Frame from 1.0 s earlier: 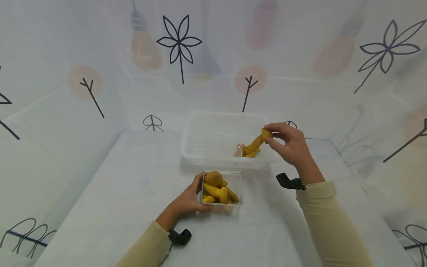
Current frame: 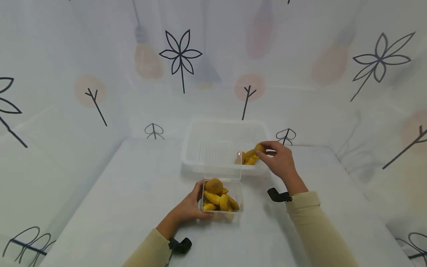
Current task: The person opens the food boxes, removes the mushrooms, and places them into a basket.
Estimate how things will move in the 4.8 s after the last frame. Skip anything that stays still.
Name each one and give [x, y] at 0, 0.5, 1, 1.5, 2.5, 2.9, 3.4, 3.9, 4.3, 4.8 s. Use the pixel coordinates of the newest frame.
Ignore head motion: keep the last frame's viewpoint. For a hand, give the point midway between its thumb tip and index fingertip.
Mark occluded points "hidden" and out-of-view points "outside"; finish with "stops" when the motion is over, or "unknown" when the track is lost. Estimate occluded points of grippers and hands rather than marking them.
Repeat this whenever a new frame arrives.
right hand: [265, 148] [264, 152] [260, 155] [257, 159] [252, 162] [242, 167] [228, 176] [219, 188] [217, 190] [213, 190]

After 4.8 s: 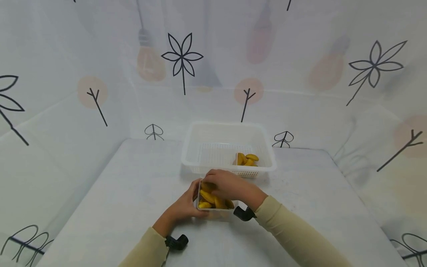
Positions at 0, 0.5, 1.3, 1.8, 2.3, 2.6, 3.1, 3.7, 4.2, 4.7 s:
yellow mushroom: [209, 187] [208, 186] [213, 177] [220, 165] [223, 153] [226, 144] [231, 136] [234, 132] [237, 130] [240, 133]
right hand: [213, 189] [212, 188] [220, 178] [229, 163] [235, 151] [238, 143] [244, 134] [248, 128] [250, 126] [253, 129]

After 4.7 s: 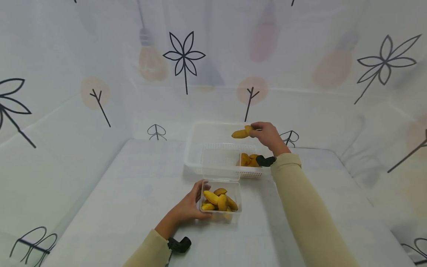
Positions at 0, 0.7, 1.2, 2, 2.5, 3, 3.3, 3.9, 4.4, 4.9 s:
yellow mushroom: [244, 133] [244, 141] [245, 145] [252, 151] stops
right hand: [257, 129] [257, 136] [256, 141] [256, 141] [255, 142] [254, 145] [253, 149] [247, 159] [241, 170] [233, 178]

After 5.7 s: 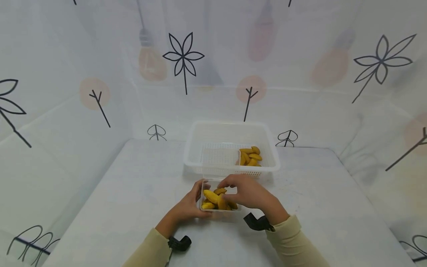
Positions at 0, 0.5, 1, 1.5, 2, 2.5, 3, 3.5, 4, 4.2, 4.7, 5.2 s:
bright yellow mushroom: [215, 198] [215, 198] [215, 197] [215, 197] [217, 196] [218, 194] [216, 190] [219, 178] [225, 163] [226, 158] [231, 146] [232, 138]
right hand: [226, 194] [223, 201] [223, 202] [222, 203] [225, 197] [227, 195] [227, 190] [233, 179] [240, 165] [242, 160] [247, 148] [248, 140]

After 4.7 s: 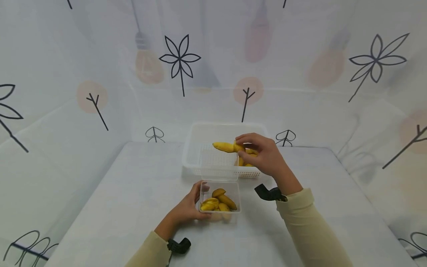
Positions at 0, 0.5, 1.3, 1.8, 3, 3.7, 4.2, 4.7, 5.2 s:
bright yellow mushroom: [228, 148] [229, 139] [232, 136] [231, 140] [230, 150] [230, 157] [226, 162] stops
right hand: [244, 149] [245, 141] [245, 137] [240, 138] [237, 147] [239, 152] [240, 152] [244, 152] [246, 153]

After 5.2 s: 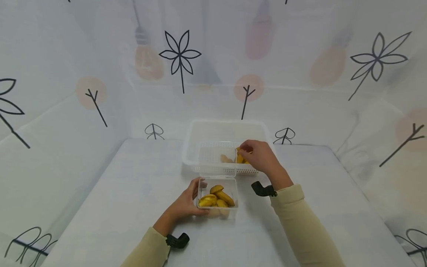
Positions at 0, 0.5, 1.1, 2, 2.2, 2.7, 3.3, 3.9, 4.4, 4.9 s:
right hand: [246, 151] [240, 160] [228, 174] [217, 182] [216, 184] [214, 190] [215, 198] [218, 198] [221, 196] [223, 197]

